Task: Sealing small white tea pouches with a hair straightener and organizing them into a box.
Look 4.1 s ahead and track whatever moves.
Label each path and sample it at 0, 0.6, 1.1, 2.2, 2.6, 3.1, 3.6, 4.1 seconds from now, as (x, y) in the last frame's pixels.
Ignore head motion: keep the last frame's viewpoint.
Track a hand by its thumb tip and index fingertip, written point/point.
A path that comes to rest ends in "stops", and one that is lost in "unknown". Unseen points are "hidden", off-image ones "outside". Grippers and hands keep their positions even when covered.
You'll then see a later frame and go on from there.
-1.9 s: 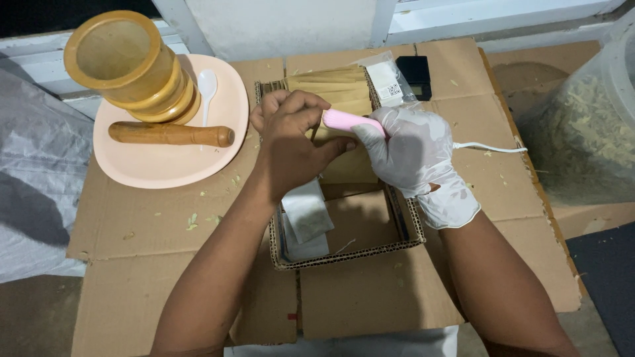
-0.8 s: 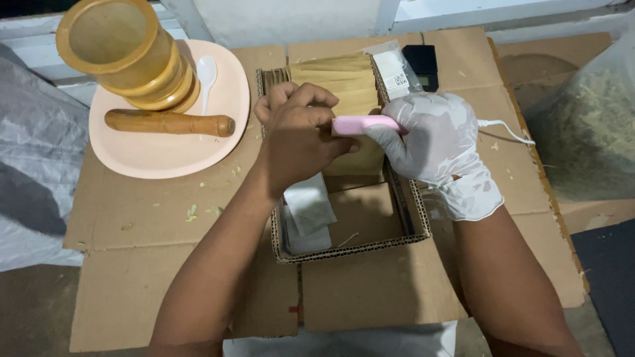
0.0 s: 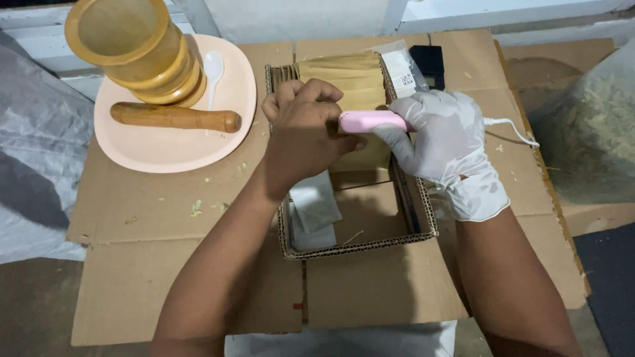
pink hair straightener: (387, 121) (414, 103) (442, 119) (497, 121) (501, 113) (502, 133) (504, 156) (504, 156)
left hand: (361, 140)/(339, 137) (338, 134)/(313, 117) (408, 160)/(401, 85) (461, 151)/(457, 135) (473, 153)/(468, 127) (441, 138)/(448, 81) (313, 158)/(309, 121) (311, 143)/(310, 123)
right hand: (375, 125)/(395, 120) (394, 122)/(412, 82) (423, 141)/(434, 98) (474, 135)/(497, 141) (480, 131)/(495, 129) (454, 112)/(472, 95) (356, 143)/(354, 100) (372, 119)/(368, 99)

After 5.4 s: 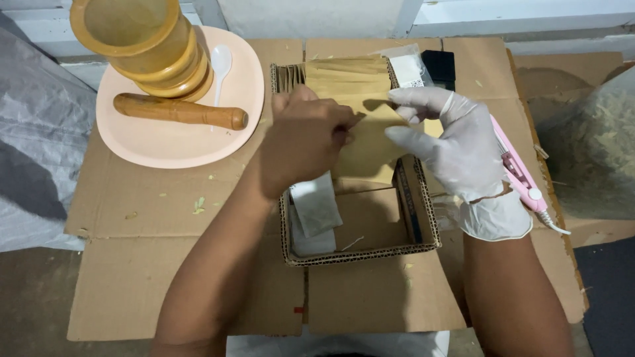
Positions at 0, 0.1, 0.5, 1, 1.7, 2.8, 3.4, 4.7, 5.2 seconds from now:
brown paper envelope: (371, 145) (376, 145) (374, 144) (366, 153) (362, 159) (363, 157) stops
left hand: (346, 136)/(347, 135) (356, 136)/(356, 139) (354, 134)/(356, 129) (333, 131)/(341, 137) (339, 131)/(351, 143) (344, 143)/(340, 137) (338, 146)/(337, 138) (338, 144)/(338, 148) (333, 135)/(330, 150)
right hand: (387, 133)/(389, 100) (389, 131)/(392, 95) (393, 128)/(395, 96) (385, 134)/(384, 124) (380, 144)/(391, 139) (388, 133)/(390, 121) (384, 161)/(383, 139) (382, 124)/(387, 118) (380, 135)/(383, 124)

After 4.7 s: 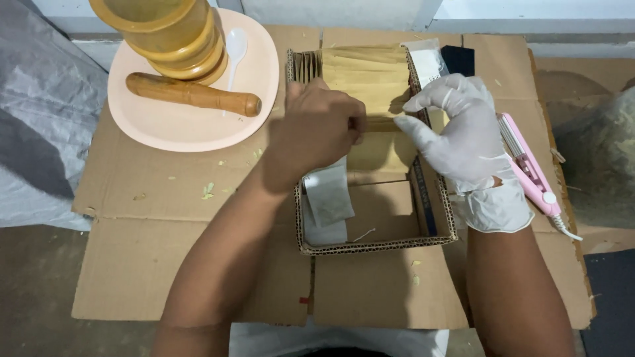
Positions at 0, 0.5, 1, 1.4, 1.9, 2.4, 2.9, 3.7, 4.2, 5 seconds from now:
brown paper envelope: (379, 147) (378, 147) (373, 148) (362, 159) stops
left hand: (356, 136)/(355, 140) (352, 126)/(348, 142) (348, 130)/(349, 130) (320, 152)/(321, 145) (312, 140)/(317, 149) (319, 159)/(314, 148) (318, 176)/(316, 182) (307, 170)/(304, 175) (328, 181)/(332, 180) (315, 174)/(323, 161)
right hand: (403, 117)/(409, 112) (400, 128)/(404, 118) (392, 137)/(395, 120) (364, 154)/(362, 134) (364, 154)/(364, 142) (373, 154)/(371, 132) (372, 152)/(374, 134) (371, 150)/(374, 134) (372, 143)/(368, 130) (372, 149)/(370, 128)

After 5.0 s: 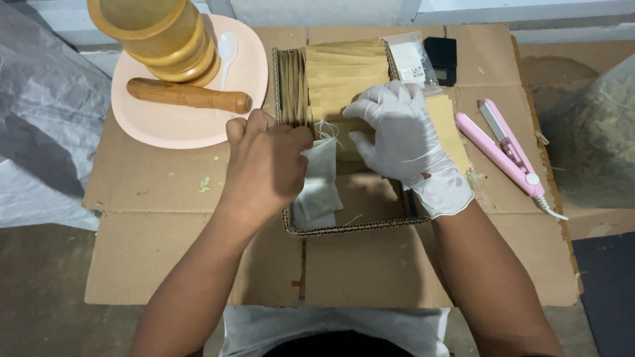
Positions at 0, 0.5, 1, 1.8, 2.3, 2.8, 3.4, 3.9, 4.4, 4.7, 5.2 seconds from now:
white tea pouch: (319, 160) (320, 162) (363, 148) (384, 142) (384, 142) (384, 142) (384, 142) hidden hidden hidden hidden
white tea pouch: hidden hidden (319, 160) (314, 165) (314, 166) (322, 159) (319, 163) (360, 158) (362, 151) (359, 162) (358, 164)
white tea pouch: (320, 198) (320, 198) (320, 198) (320, 198) (320, 198) (320, 198) (320, 198) (326, 178) (332, 175) (337, 183) (333, 178)
left hand: (300, 162)/(307, 150) (301, 159)/(310, 155) (305, 157)/(314, 139) (297, 167)/(299, 136) (293, 160)/(299, 137) (295, 160)/(305, 142) (294, 158)/(306, 143) (310, 162)/(311, 158) (319, 187)/(312, 195) (319, 185)/(312, 192) (311, 193)/(312, 200)
right hand: (356, 138)/(352, 118) (339, 150)/(337, 129) (379, 144)/(363, 122) (333, 193)/(338, 178) (322, 204)/(336, 181) (341, 198)/(340, 160) (330, 183)/(330, 163) (374, 146)/(372, 143) (377, 144)/(371, 142) (377, 155)/(376, 152) (373, 161)/(373, 159)

